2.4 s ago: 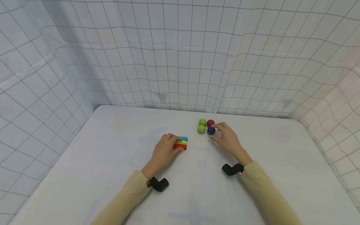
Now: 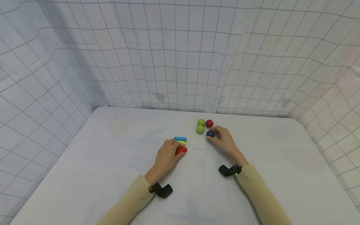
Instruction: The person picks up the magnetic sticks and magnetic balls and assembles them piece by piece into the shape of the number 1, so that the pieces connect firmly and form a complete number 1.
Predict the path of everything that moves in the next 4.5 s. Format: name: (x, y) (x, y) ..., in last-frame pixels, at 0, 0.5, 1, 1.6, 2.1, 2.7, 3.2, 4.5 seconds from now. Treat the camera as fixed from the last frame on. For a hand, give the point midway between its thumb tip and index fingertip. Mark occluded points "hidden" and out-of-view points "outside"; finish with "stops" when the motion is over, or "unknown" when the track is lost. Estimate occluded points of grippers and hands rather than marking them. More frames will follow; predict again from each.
red magnetic stick: (181, 151) (182, 150) (183, 151) (185, 151) (190, 151) (196, 150) (202, 147) (203, 142)
left hand: (178, 151) (178, 151) (180, 151) (182, 151) (187, 151) (193, 150) (198, 147) (200, 143)

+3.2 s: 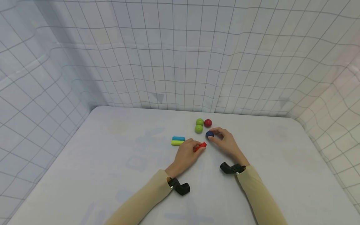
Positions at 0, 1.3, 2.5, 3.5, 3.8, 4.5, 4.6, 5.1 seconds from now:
red magnetic stick: (200, 147) (202, 142) (203, 141) (203, 141) (204, 141) (205, 141) (205, 141) (206, 144)
left hand: (197, 146) (199, 142) (200, 142) (200, 142) (201, 143) (201, 142) (200, 142) (198, 138)

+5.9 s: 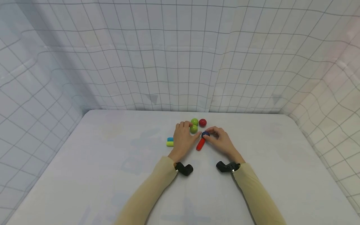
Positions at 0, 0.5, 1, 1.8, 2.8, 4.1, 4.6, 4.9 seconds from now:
green magnetic ball: (193, 129) (193, 129) (194, 129) (192, 131) (192, 137) (193, 150) stops
left hand: (190, 129) (189, 127) (189, 128) (188, 130) (189, 137) (189, 151) stops

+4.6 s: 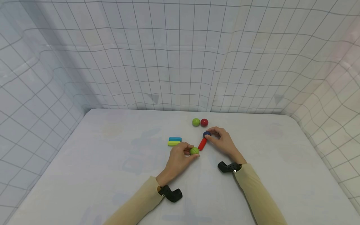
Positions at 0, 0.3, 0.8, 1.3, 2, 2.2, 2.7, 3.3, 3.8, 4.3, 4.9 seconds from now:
right hand: (201, 134) (201, 134) (201, 134) (201, 134) (201, 134) (201, 134) (201, 134) (201, 134) (205, 134) (202, 145) (199, 151)

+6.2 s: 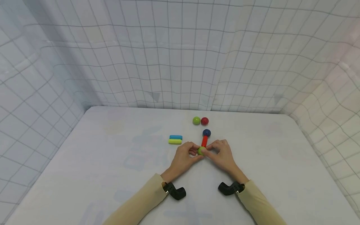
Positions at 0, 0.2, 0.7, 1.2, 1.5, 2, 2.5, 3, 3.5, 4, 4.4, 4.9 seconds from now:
yellow-green magnetic stick: (175, 142) (175, 142) (175, 142) (175, 142) (175, 142) (175, 142) (176, 142) (177, 143) (177, 144) (178, 147) (179, 148) (184, 148)
left hand: (196, 153) (196, 153) (196, 152) (194, 152) (191, 150) (177, 142) (173, 143) (173, 143) (173, 144) (175, 147) (176, 148) (180, 148)

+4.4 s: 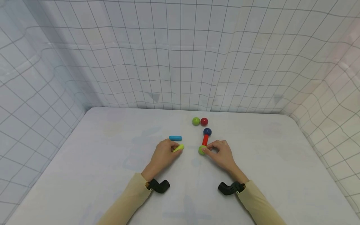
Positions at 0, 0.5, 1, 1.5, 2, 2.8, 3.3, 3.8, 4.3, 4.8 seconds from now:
yellow-green magnetic stick: (179, 148) (183, 149) (190, 155) (194, 160) (197, 161) (199, 161) stops
left hand: (175, 149) (180, 149) (185, 153) (189, 158) (192, 160) (194, 160) stops

